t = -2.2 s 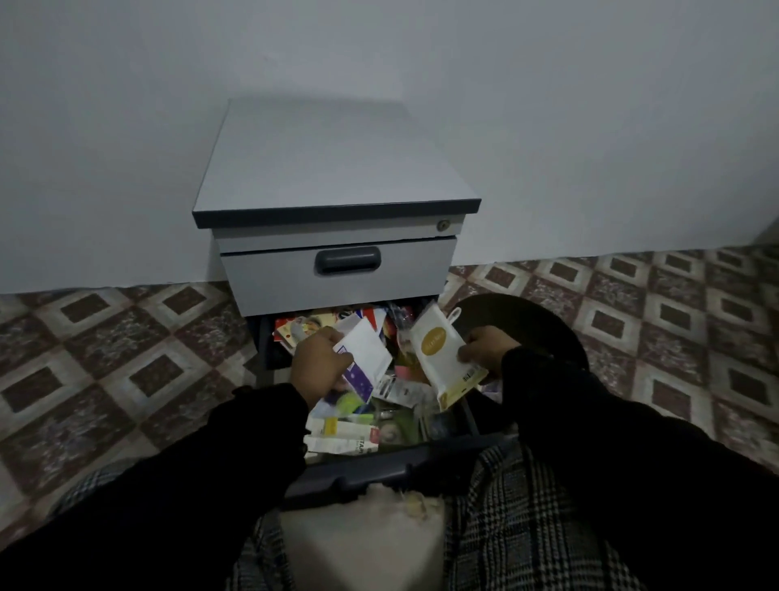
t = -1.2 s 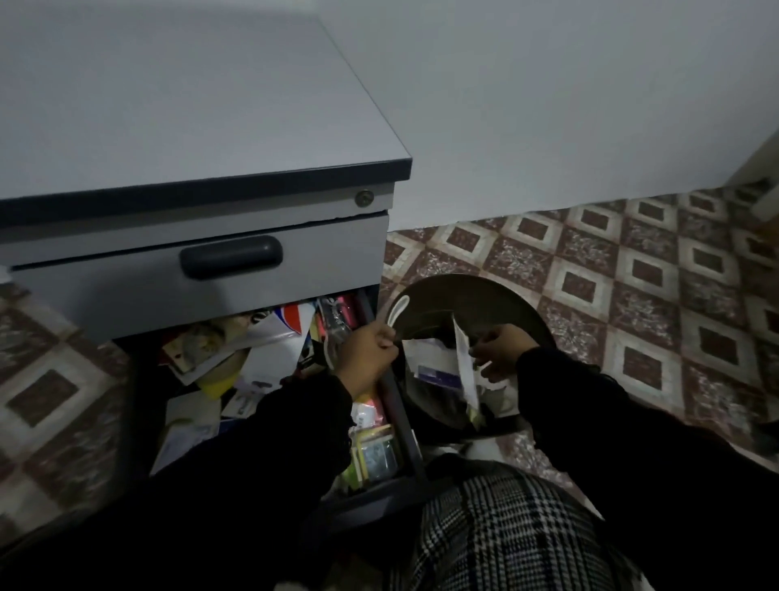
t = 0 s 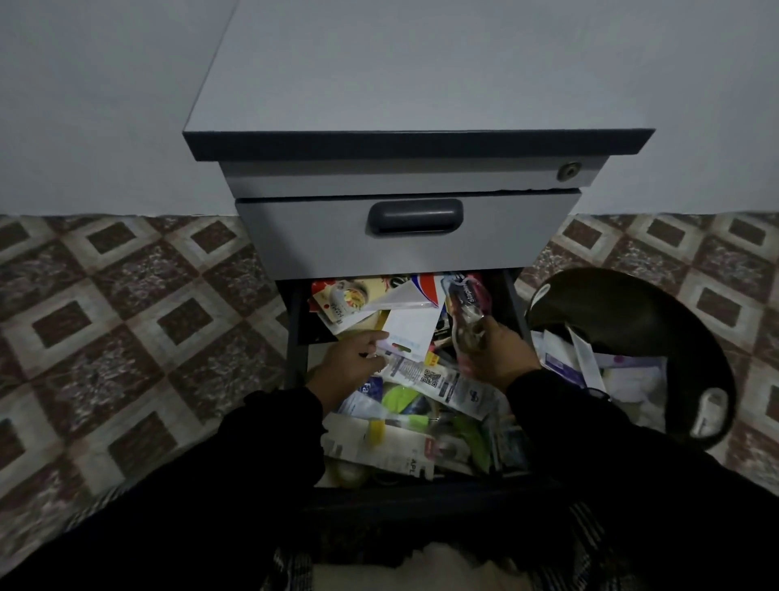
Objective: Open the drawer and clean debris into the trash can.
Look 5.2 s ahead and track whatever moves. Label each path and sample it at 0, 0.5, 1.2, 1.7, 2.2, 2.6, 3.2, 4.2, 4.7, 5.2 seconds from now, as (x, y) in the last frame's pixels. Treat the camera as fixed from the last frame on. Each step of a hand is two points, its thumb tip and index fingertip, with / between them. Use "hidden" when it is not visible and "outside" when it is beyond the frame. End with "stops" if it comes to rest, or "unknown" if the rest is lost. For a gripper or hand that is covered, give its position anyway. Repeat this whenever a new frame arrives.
plain white backing card: (411, 329) (413, 329) (394, 358) (397, 365) (420, 362) (507, 340) (555, 359) stops
clear moulded plastic blister: (466, 319) (464, 319) (453, 359) (460, 370) (516, 364) (591, 367) (584, 375) stops
long wrapper with QR code: (436, 381) (436, 381) (436, 381) (436, 381) (436, 381) (436, 381) (436, 381) (436, 381) (421, 388) (446, 380)
left hand: (383, 358)/(386, 335) (387, 347)/(392, 338) (373, 374)/(369, 368) (380, 379)/(376, 369) (400, 371)/(397, 357) (497, 344)/(496, 338) (575, 340)/(566, 324) (383, 414)/(366, 396) (376, 442)/(369, 366) (388, 455)/(375, 380)
right hand: (460, 356)/(475, 333) (456, 353)/(456, 316) (457, 364)/(478, 346) (463, 381)/(475, 367) (544, 377)/(550, 383) (632, 380)/(643, 389) (663, 367)/(690, 366) (456, 394)/(466, 367) (442, 409)/(460, 363) (474, 386)/(479, 364)

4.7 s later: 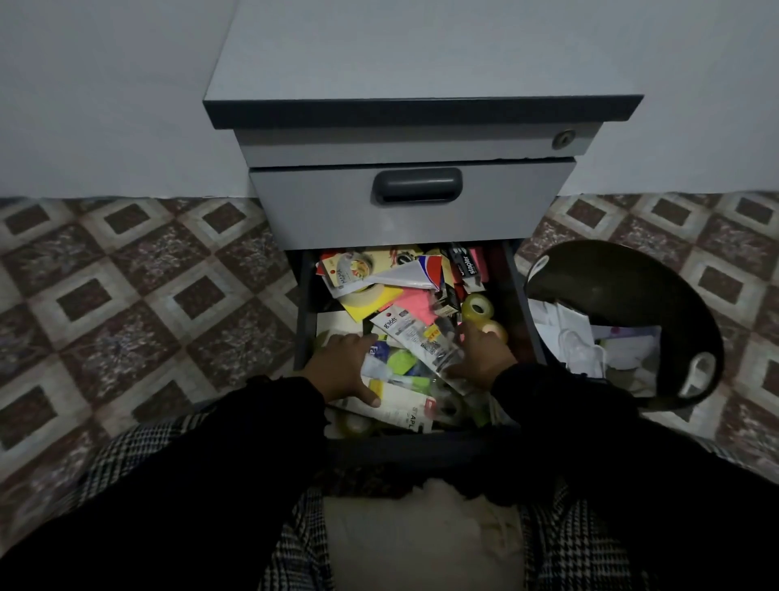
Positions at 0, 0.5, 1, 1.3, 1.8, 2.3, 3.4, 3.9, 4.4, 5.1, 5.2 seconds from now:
long wrapper with QR code: (421, 341) (445, 336) (469, 325) (468, 328) (474, 330) (512, 328) (660, 325) (620, 362) hidden hidden hidden
clear plastic cover with yellow sticker: (383, 391) (383, 391) (386, 380) (387, 381) (387, 378) (402, 319) (577, 331) (565, 303) stops
left hand: (381, 400)/(374, 332) (391, 410)/(379, 345) (392, 398)/(379, 332) (400, 377)/(378, 309) (380, 362)/(371, 359) (390, 324)/(376, 308) (569, 300)/(559, 273) (501, 312)/(498, 302) (380, 358)/(376, 337) (368, 401)/(375, 352) (365, 401)/(371, 356)
right hand: (443, 371)/(460, 330) (473, 349)/(478, 330) (485, 344)/(493, 333) (484, 348)/(491, 335) (490, 344)/(498, 331) (524, 324)/(525, 314) (678, 312)/(678, 312) (597, 312)/(604, 307) (479, 354)/(475, 342) (497, 376)/(475, 357) (500, 382)/(481, 362)

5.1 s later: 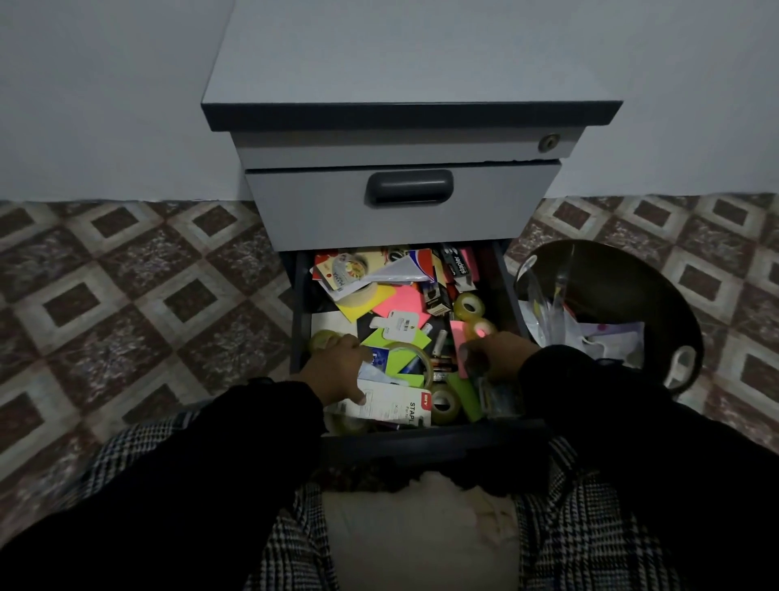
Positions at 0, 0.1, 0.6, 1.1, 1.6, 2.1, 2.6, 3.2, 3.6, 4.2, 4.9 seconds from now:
white stapler card with red logo: (383, 403) (383, 403) (379, 405) (383, 376) (376, 375) (402, 350) (534, 320) (581, 350) stops
small clear box with tan edge: (499, 395) (497, 394) (489, 389) (472, 362) (474, 356) (491, 338) (608, 322) (615, 332) (610, 327) (602, 321) (602, 321)
blue plastic packet: (494, 384) (494, 384) (494, 384) (494, 384) (494, 384) (494, 384) (494, 384) (494, 384) (494, 384) (494, 384) (476, 382)
left hand: (364, 399)/(370, 351) (360, 400)/(366, 355) (365, 392)/(359, 360) (370, 360)/(357, 352) (370, 360)/(363, 349) (397, 338)/(387, 327) (537, 304)/(529, 295) (559, 309)/(557, 301) (474, 322)/(476, 313) (374, 365)/(372, 347) (363, 387)/(360, 369)
right hand: (490, 371)/(468, 354) (492, 378)/(474, 359) (483, 369)/(476, 360) (476, 358)/(480, 352) (470, 348)/(475, 344) (494, 333)/(503, 329) (614, 318)/(642, 314) (619, 322)/(639, 317) (548, 325)/(562, 314) (479, 357)/(488, 339) (479, 378)/(480, 342)

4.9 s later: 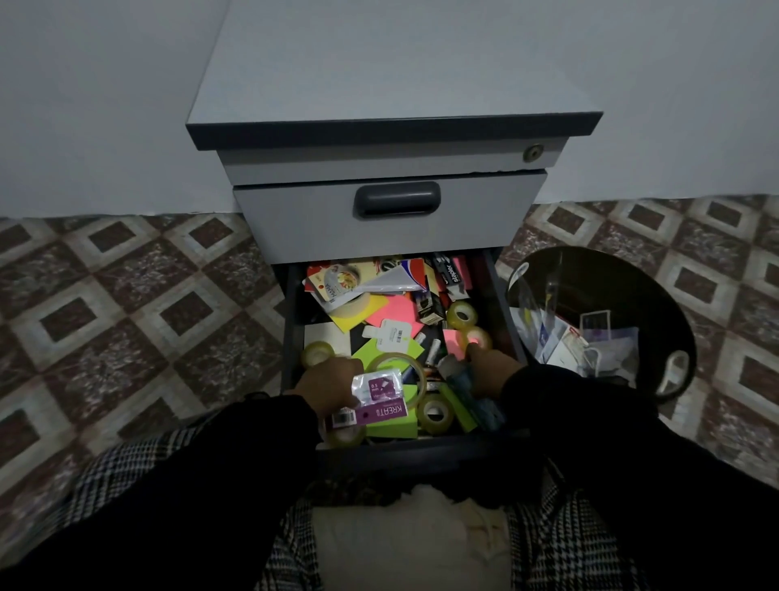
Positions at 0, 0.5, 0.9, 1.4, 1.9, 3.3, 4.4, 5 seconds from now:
purple Kreate packet: (371, 400) (373, 389) (388, 381) (492, 337) (564, 325) (570, 340) stops
blue plastic packet: (470, 391) (463, 390) (478, 364) (573, 336) (629, 346) (610, 357) stops
small white tag: (393, 335) (393, 335) (393, 335) (393, 335) (393, 335) (393, 335) (410, 332) (449, 335)
left hand: (357, 399)/(354, 380) (369, 389)/(360, 377) (384, 370)/(377, 357) (478, 333)/(477, 320) (559, 313)/(554, 289) (353, 356)/(356, 346) (348, 325)/(350, 316) (341, 322)/(335, 299)
right hand: (472, 387)/(473, 350) (465, 383)/(470, 368) (472, 358)/(480, 343) (573, 332)/(580, 325) (644, 323)/(656, 319) (425, 338)/(425, 331) (420, 331)/(426, 322) (464, 330)/(465, 322)

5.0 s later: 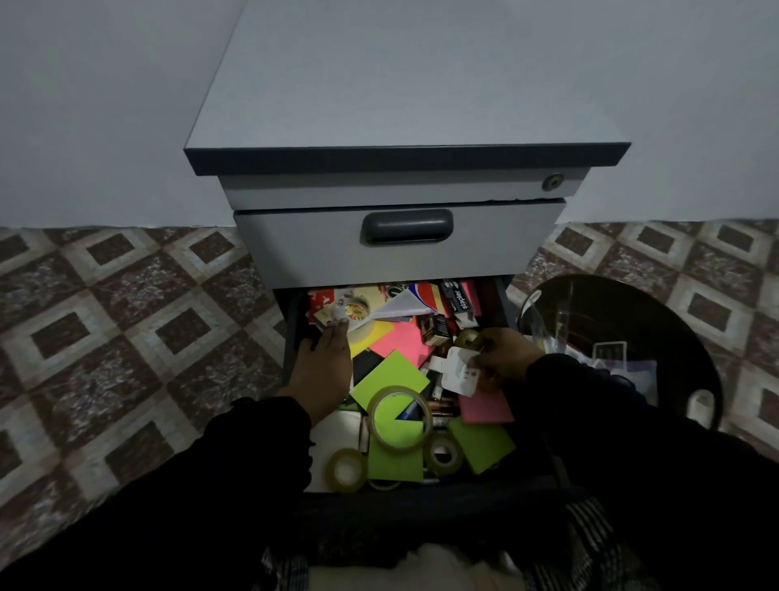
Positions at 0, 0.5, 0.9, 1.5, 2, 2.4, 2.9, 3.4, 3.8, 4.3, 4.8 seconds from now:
small white tag: (459, 370) (480, 388) (477, 390) (466, 389) (471, 402) (470, 407) (474, 408) (498, 399) (592, 391) (653, 382) (619, 417)
yellow card with food picture: (354, 307) (394, 385) (421, 388) (421, 388) (421, 388) (421, 388) (420, 381) (421, 423) (535, 389) (604, 361) (596, 358)
grey-blue spoon card: hidden (376, 307) (376, 307) (387, 311) (372, 379) (386, 376) (392, 381) (401, 378) (513, 352) (603, 334) (584, 385)
white and red DIY wrapper: (403, 303) (429, 376) (454, 398) stops
left hand: (344, 352)/(338, 326) (353, 422)/(359, 401) (377, 363)/(369, 350) (366, 333)/(378, 308) (355, 375)/(357, 343) (378, 422)/(357, 361) (379, 401)/(362, 373) (392, 396)/(382, 381) (496, 365)/(487, 355) (599, 347)/(577, 319) (509, 363)/(505, 350)
right hand: (474, 363)/(476, 356) (495, 381)/(494, 367) (488, 373)/(488, 364) (476, 373)/(473, 365) (485, 386)/(482, 380) (481, 390)/(478, 381) (485, 393)/(483, 382) (518, 383)/(512, 371) (624, 379)/(618, 372) (688, 364)/(688, 357) (589, 368)/(589, 354)

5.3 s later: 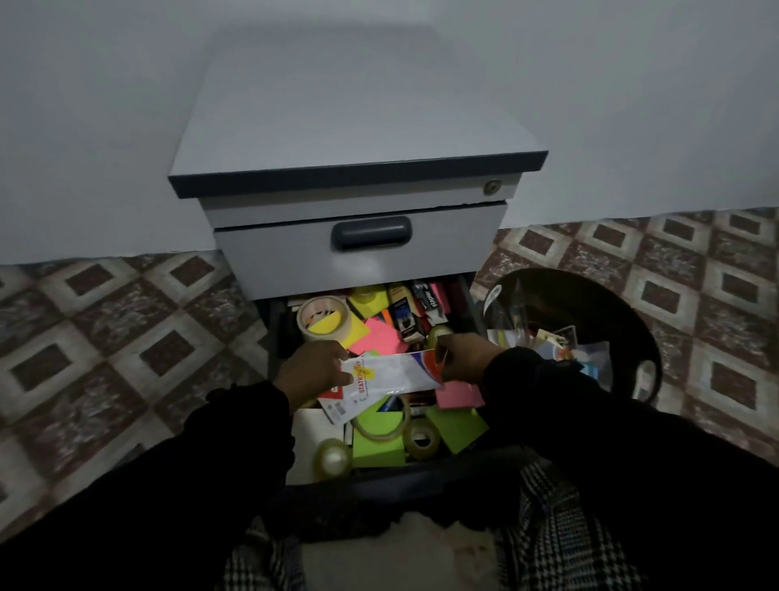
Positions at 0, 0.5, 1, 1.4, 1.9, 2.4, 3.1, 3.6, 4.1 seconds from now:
white and red DIY wrapper: (387, 373) (376, 376) (376, 379) (390, 388) (440, 354) (534, 326) (548, 348) stops
white barcode label card: (344, 407) (344, 407) (347, 410) (354, 418) (367, 377) (484, 333) (529, 353) hidden hidden
left hand: (351, 380)/(344, 362) (332, 394)/(329, 373) (337, 383)/(327, 352) (351, 415)/(348, 400) (351, 372)/(344, 366) (465, 317)/(466, 316) (500, 339)/(493, 328) (378, 368)/(370, 356) (338, 362)/(334, 351)
right hand: (441, 369)/(439, 356) (410, 382)/(402, 340) (412, 400)/(403, 347) (423, 385)/(426, 373) (456, 357)/(459, 345) (562, 330)/(559, 321) (573, 338)/(577, 327) (457, 357)/(456, 345) (421, 352)/(422, 334)

